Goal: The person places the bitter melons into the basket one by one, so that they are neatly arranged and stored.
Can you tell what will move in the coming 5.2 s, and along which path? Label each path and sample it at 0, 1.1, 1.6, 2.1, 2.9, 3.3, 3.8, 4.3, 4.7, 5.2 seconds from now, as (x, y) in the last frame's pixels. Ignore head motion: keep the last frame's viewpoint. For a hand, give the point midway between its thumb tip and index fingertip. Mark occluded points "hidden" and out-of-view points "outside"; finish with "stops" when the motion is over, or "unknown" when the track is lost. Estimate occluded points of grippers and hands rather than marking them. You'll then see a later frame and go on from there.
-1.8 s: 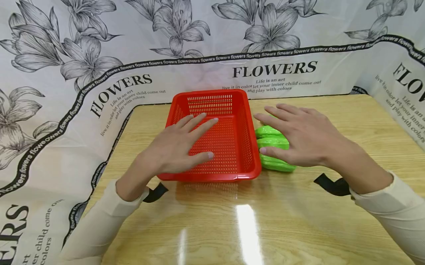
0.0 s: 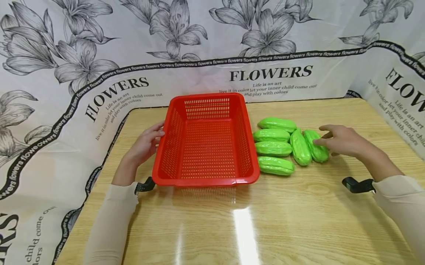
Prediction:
green bitter melon: (316, 146) (321, 143) (312, 124) (284, 117) (231, 130) (214, 153) (209, 169) (210, 173) stops
right hand: (321, 134) (326, 133) (320, 115) (289, 109) (235, 123) (217, 147) (212, 167) (212, 171) (213, 167) (217, 161)

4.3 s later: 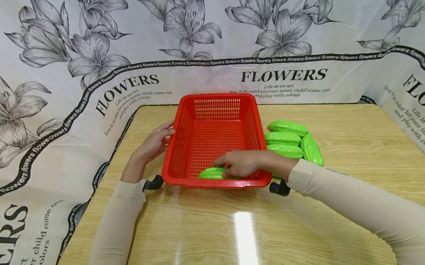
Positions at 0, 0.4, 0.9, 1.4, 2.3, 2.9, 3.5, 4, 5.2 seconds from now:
green bitter melon: (312, 150) (312, 150) (312, 150) (312, 150) (312, 150) (312, 150) (310, 151) (312, 149) (288, 108)
right hand: (222, 172) (224, 168) (229, 163) (249, 153) (306, 112) (315, 129) (317, 144) (317, 144) (291, 101)

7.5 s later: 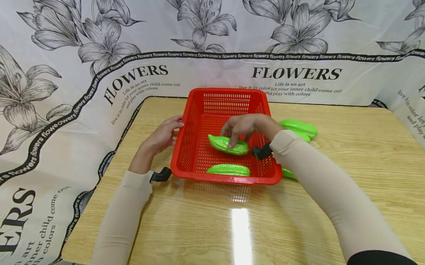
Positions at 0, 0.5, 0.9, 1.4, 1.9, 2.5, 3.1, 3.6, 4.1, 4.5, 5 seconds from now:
green bitter melon: (228, 145) (229, 157) stops
green bitter melon: (298, 127) (298, 127) (298, 127) (298, 127) (298, 127) (298, 127) (298, 127) (298, 127) (307, 126) stops
right hand: (231, 143) (233, 156) (232, 155) (231, 147) (242, 125) (279, 104) (308, 111) (305, 121) (303, 125) stops

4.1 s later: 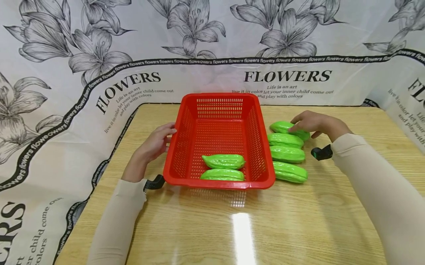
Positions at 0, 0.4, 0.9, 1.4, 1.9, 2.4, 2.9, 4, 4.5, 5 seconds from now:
green bitter melon: (290, 130) (289, 130) (288, 130) (288, 126) (287, 117) (283, 106) (263, 98) (223, 120) (219, 131) (220, 142)
right hand: (295, 127) (295, 127) (294, 127) (294, 123) (294, 113) (290, 102) (269, 94) (230, 119) (227, 129) (227, 139)

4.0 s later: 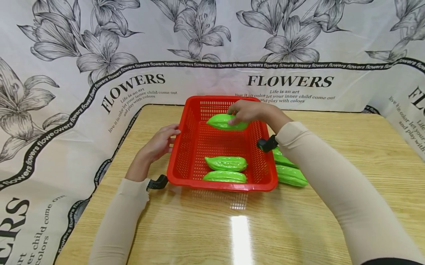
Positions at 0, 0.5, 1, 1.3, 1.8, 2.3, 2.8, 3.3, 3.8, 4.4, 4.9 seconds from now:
green bitter melon: (228, 122) (224, 133) (224, 144) (224, 148) stops
right hand: (234, 122) (230, 131) (230, 141) (230, 146) (230, 148) (229, 145) (234, 136) (247, 118) (269, 113) (282, 125) (287, 136)

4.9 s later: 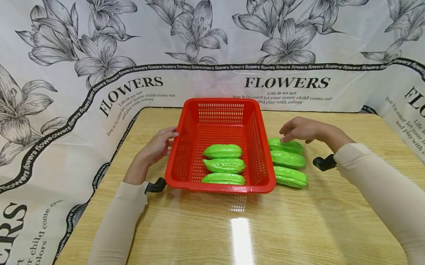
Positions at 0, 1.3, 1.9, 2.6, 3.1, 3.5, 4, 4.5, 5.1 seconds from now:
green bitter melon: (286, 146) (285, 146) (285, 145) (283, 136) (284, 128) (287, 119) (284, 105) (264, 107) (239, 116)
right hand: (285, 137) (282, 145) (283, 144) (281, 134) (282, 125) (286, 115) (280, 104) (261, 108) (243, 118)

